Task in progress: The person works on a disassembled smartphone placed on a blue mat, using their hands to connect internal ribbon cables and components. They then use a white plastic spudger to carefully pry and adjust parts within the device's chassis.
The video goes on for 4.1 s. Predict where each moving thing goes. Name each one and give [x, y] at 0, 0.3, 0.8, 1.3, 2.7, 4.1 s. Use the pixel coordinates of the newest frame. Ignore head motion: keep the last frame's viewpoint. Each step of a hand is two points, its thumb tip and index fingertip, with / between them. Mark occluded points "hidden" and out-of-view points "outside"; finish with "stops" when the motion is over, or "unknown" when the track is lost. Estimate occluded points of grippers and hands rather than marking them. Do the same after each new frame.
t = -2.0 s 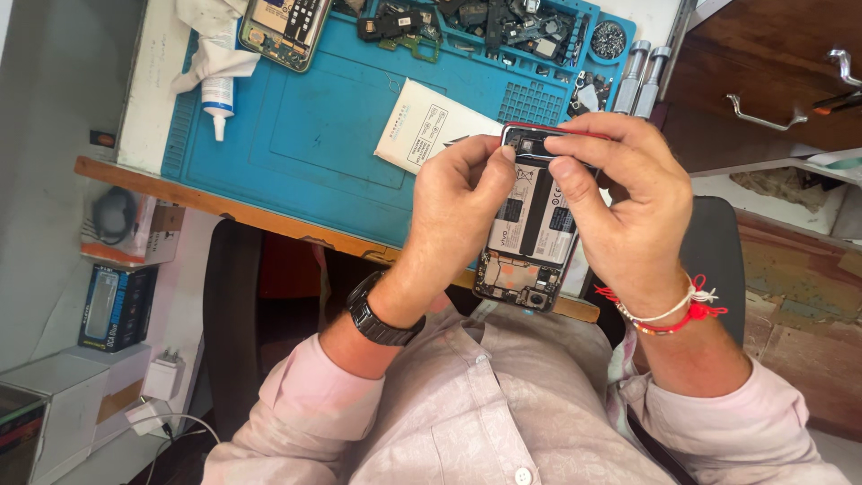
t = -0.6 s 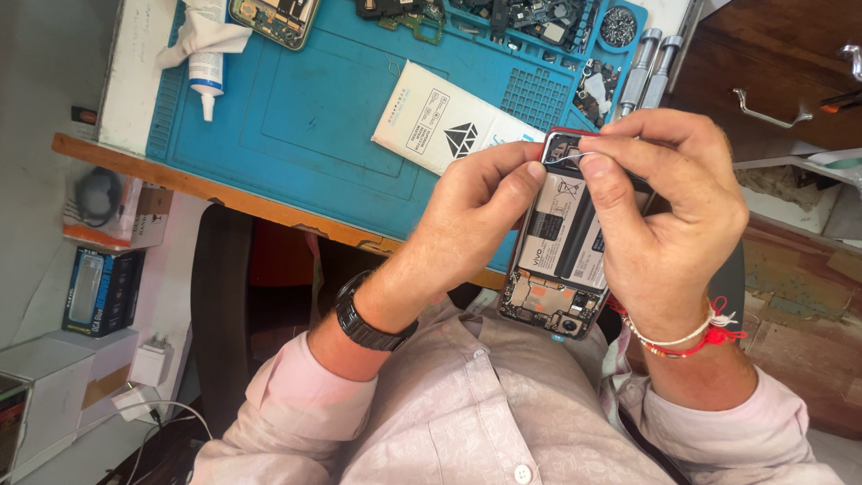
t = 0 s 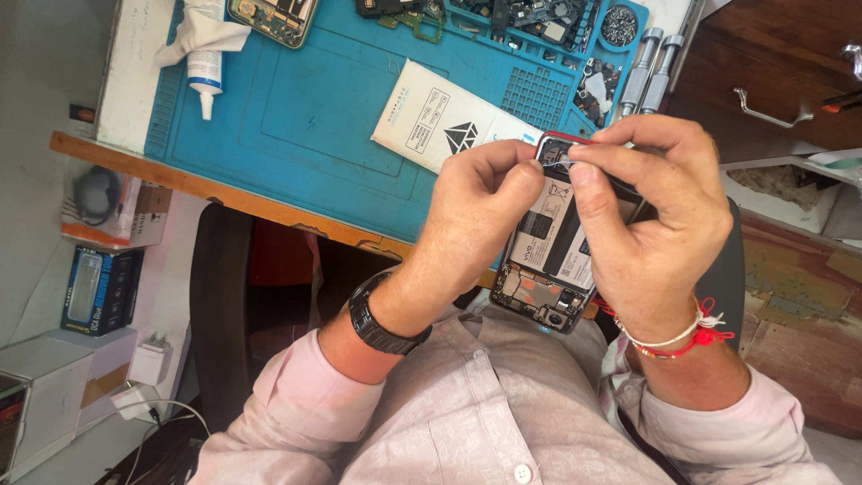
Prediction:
left hand: [536, 168]/[553, 171] [537, 168]/[549, 175] [534, 164]/[551, 168] [538, 165]/[550, 168] [548, 178]/[557, 172] [552, 186]/[572, 176]
right hand: [578, 166]/[585, 152] [575, 167]/[583, 158] [567, 165]/[574, 156] [562, 168]/[572, 156] [562, 162]/[588, 132] [562, 172]/[615, 110]

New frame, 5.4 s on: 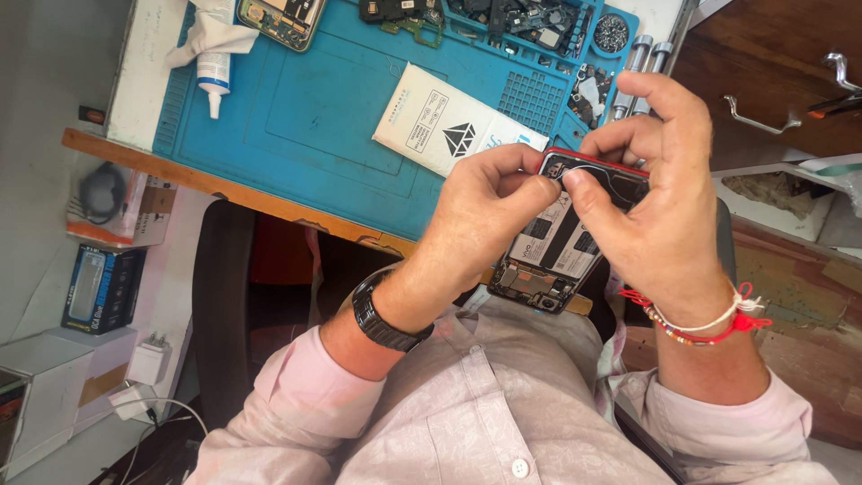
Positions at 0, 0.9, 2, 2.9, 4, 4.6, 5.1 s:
left hand: [554, 184]/[561, 180] [568, 189]/[568, 176] [545, 167]/[548, 172] [544, 177]/[541, 198] [555, 175]/[554, 189] [554, 171]/[546, 192] [560, 175]/[547, 193]
right hand: [573, 178]/[635, 93] [580, 178]/[579, 161] [586, 188]/[586, 168] [588, 194]/[578, 179] [591, 190]/[605, 162] [601, 188]/[650, 116] [592, 183]/[644, 131]

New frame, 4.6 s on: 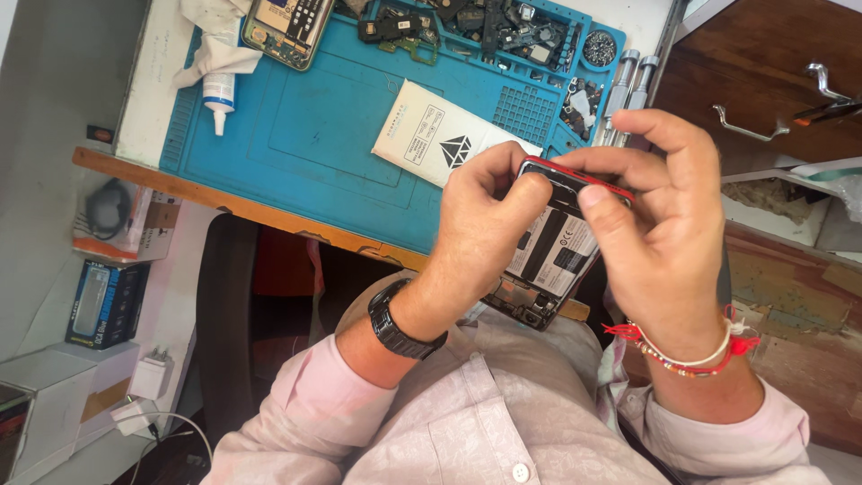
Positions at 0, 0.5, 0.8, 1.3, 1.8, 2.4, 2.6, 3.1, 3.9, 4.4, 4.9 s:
left hand: [542, 177]/[535, 197] [549, 181]/[537, 198] [550, 184]/[535, 200] [554, 181]/[553, 186] [536, 170]/[531, 189] [535, 170]/[527, 188] [535, 171]/[534, 185] [547, 178]/[545, 185] stops
right hand: [585, 191]/[628, 123] [578, 187]/[624, 137] [577, 195]/[632, 129] [590, 179]/[631, 109] [548, 204]/[556, 167] [562, 198]/[571, 184] [562, 204]/[569, 191] [569, 205]/[578, 194] [568, 191]/[573, 171] [581, 192]/[569, 178] [583, 185]/[588, 163]

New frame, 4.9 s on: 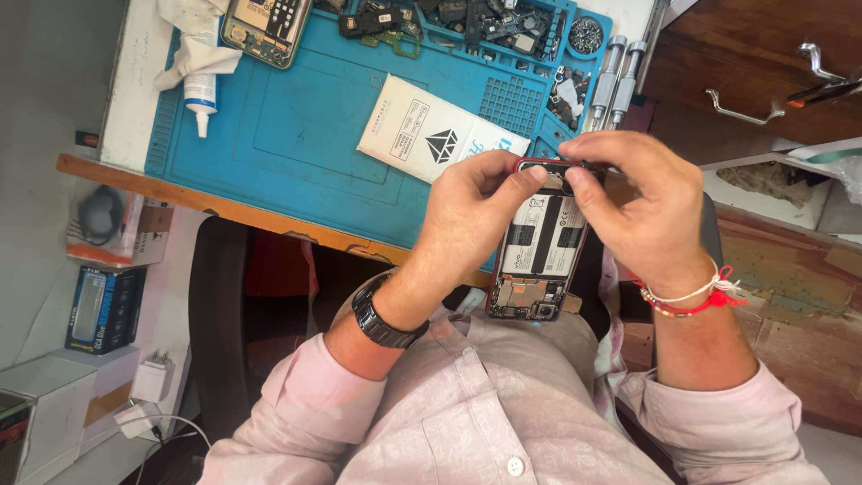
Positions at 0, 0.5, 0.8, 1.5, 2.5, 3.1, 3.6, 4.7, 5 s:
opened red smartphone with exposed battery: [544, 240] [547, 246] [548, 245] [545, 246] [561, 240] [558, 240] [560, 249] [566, 255] [565, 256]
left hand: [538, 171]/[537, 179] [538, 174]/[539, 183] [546, 175]/[542, 179] [547, 183]/[540, 171] [509, 181]/[514, 177] [514, 184]/[511, 189] [520, 194]/[511, 198] [529, 199]/[517, 203] [530, 201]/[518, 202]
right hand: [575, 173]/[578, 151] [565, 188]/[571, 160] [566, 181]/[572, 156] [562, 188]/[559, 168] [543, 185]/[535, 153] [539, 193]/[536, 152] [540, 199]/[534, 163] [542, 208]/[538, 170] [544, 210]/[540, 168]

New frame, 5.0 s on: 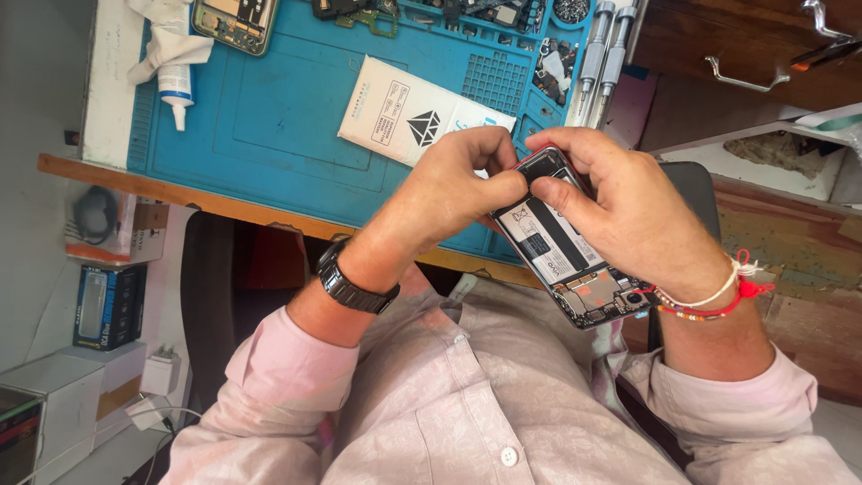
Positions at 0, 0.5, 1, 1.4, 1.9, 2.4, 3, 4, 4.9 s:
left hand: [525, 180]/[513, 182] [521, 171]/[513, 179] [519, 172]/[527, 172] [514, 176]/[531, 169] [520, 179]/[530, 173] [527, 175]/[531, 172] [529, 177]/[532, 173] [531, 177]/[530, 170] [532, 178]/[522, 171]
right hand: [540, 189]/[535, 145] [550, 184]/[532, 139] [547, 179]/[536, 152] [550, 178]/[534, 154] [549, 180]/[531, 160] [562, 179]/[529, 147] [556, 177]/[535, 159] [559, 176]/[539, 167] [550, 171]/[541, 174]

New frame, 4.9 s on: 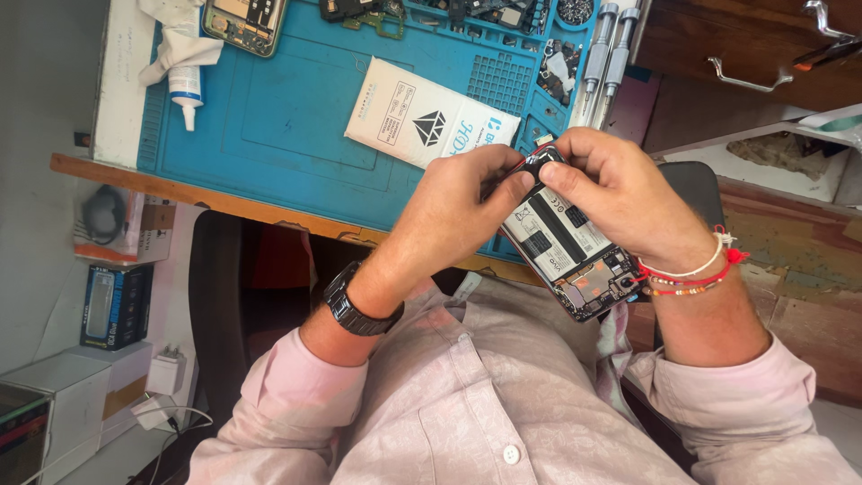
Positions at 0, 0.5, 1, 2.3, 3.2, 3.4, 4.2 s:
opened red smartphone with exposed battery: [562, 236] [556, 239] [560, 244] [555, 249] stops
left hand: [529, 179]/[520, 172] [520, 188]/[535, 160] [524, 194]/[525, 170] [524, 193]/[516, 179] [527, 192]/[514, 188] stops

